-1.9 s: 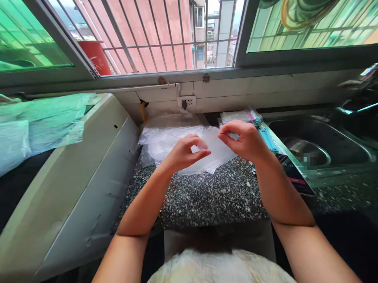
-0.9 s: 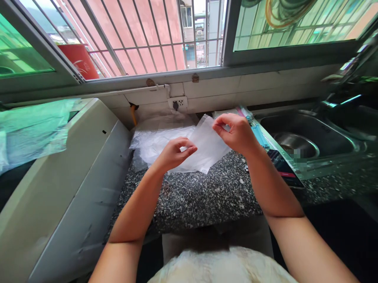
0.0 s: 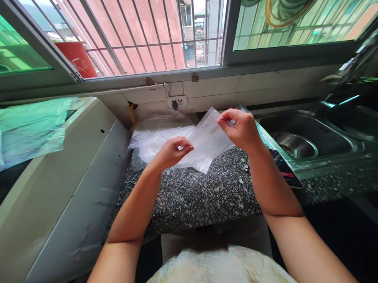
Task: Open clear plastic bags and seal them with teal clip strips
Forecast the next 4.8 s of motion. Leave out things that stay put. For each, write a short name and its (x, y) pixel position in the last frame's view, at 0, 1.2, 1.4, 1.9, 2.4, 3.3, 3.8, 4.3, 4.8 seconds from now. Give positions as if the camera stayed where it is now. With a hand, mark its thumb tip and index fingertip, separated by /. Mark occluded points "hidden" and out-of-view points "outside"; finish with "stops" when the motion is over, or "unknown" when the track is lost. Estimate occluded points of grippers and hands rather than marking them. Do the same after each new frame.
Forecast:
clear plastic bag: (206, 141) (210, 136) (212, 133) (213, 132) (214, 130) (216, 129) (217, 129) (207, 135) (192, 156)
left hand: (194, 147)/(191, 152) (188, 147)/(187, 150) (187, 147)/(185, 149) (185, 145)/(183, 148) (184, 143)/(181, 146) (182, 142)/(178, 145) (190, 143)/(188, 144) (180, 139)/(180, 133) (195, 146)/(192, 137)
right hand: (219, 120)/(218, 125) (226, 114)/(226, 117) (231, 111)/(231, 115) (232, 110)/(232, 114) (235, 108)/(237, 112) (237, 104)/(239, 109) (236, 103)/(239, 109) (223, 114)/(226, 119) (199, 139)/(201, 145)

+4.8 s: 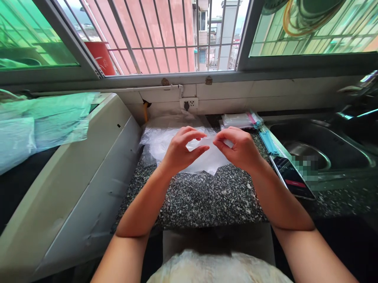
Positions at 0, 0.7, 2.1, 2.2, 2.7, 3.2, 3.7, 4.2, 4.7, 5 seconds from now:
clear plastic bag: (207, 156) (202, 160) (204, 151) (204, 150) (200, 151) (206, 154) (201, 146) (202, 152) (203, 152) (200, 152)
left hand: (210, 146)/(208, 138) (202, 141)/(202, 144) (184, 129)/(182, 133) (184, 128)/(182, 132) (195, 137)/(194, 141) (201, 140)/(200, 147) (192, 133)/(191, 138) (202, 137)/(199, 143) (205, 137)/(204, 143) (203, 135)/(201, 142)
right hand: (214, 140)/(216, 146) (207, 147)/(211, 147) (220, 130)/(228, 134) (221, 128)/(228, 132) (207, 141)/(211, 139) (209, 141)/(214, 140) (219, 142)/(221, 145) (205, 143)/(211, 149) (201, 147)/(205, 149) (203, 147)/(199, 142)

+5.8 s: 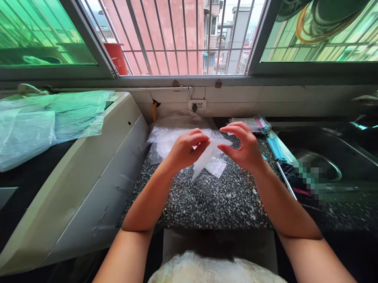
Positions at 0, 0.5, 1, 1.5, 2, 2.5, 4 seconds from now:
clear plastic bag: (207, 154) (208, 160) (207, 157) (206, 160) (205, 158) (202, 162) (194, 152)
left hand: (208, 141)/(210, 145) (217, 150)/(212, 144) (208, 141)/(209, 144) (213, 146)/(211, 145) (209, 141)/(207, 142) (208, 141)/(206, 144) (192, 132)/(189, 136)
right hand: (217, 144)/(219, 133) (218, 145)/(220, 149) (215, 147)/(219, 145) (217, 146)/(220, 149) (218, 144)/(222, 148) (208, 154)/(211, 152) (203, 157)/(206, 159)

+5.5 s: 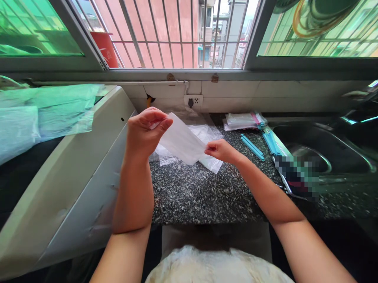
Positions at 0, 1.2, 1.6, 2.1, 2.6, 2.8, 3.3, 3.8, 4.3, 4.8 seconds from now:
clear plastic bag: (181, 141) (201, 143) (204, 143) (211, 154) (213, 150) (214, 154) (219, 153) (225, 146) (228, 144) (231, 142)
left hand: (175, 119)/(170, 123) (197, 129)/(192, 125) (198, 128)/(189, 136) (207, 138)/(202, 145) (214, 140)/(206, 148) (215, 144)/(208, 151) (221, 150)/(216, 155) (222, 153)/(217, 157) (220, 155)/(216, 158) (218, 159)/(215, 160)
right hand: (205, 152)/(209, 156) (210, 142)/(214, 147) (211, 141)/(215, 144) (219, 136)/(222, 140) (223, 134)/(225, 134) (220, 139)/(222, 137) (225, 133)/(228, 136) (236, 126)/(240, 127) (237, 123)/(240, 126) (244, 119)/(247, 122)

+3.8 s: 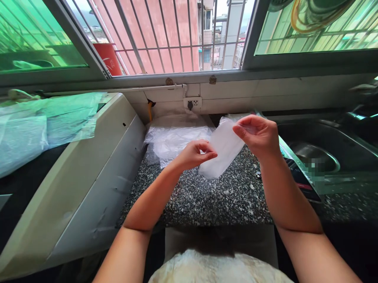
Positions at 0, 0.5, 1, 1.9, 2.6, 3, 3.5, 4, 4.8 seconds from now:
clear plastic bag: (221, 148) (224, 146) (227, 144) (232, 140) (233, 139) (233, 138) (230, 138) (226, 142) (217, 147)
left hand: (218, 154)/(215, 158) (218, 156)/(213, 159) (216, 160)/(213, 162) (214, 161)/(210, 164) (210, 158)/(206, 160) (209, 158)/(207, 161) (213, 159)/(211, 158) (214, 158)/(213, 154) (213, 151)/(209, 153)
right hand: (231, 127)/(235, 128) (231, 124)/(235, 127) (237, 120)/(242, 123) (247, 114)/(250, 118) (249, 113)/(253, 117) (249, 112)/(253, 117) (244, 115)/(247, 119) (237, 121)/(240, 124) (224, 130)/(228, 132)

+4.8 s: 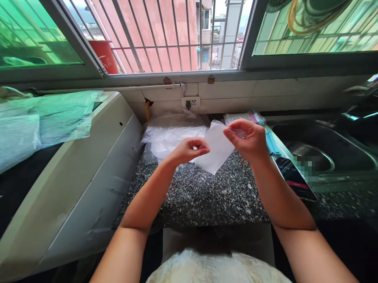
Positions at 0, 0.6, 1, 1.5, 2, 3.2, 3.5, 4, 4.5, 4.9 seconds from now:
clear plastic bag: (215, 147) (210, 155) (207, 157) (206, 160) (206, 160) (205, 158) (203, 156) (203, 154) (200, 146) (201, 148)
left hand: (211, 151)/(207, 152) (207, 145)/(200, 147) (207, 145)/(197, 149) (206, 142)/(202, 144) (206, 143)/(204, 140) (209, 143)/(206, 139) (206, 140)/(202, 139) stops
right hand: (223, 129)/(226, 132) (214, 138)/(217, 141) (211, 140)/(214, 144) (209, 141)/(212, 145) (210, 142)/(211, 144) (212, 140)/(209, 135) (210, 141)/(210, 132) (216, 134)/(217, 138) (206, 141)/(210, 139) (207, 151)/(210, 156)

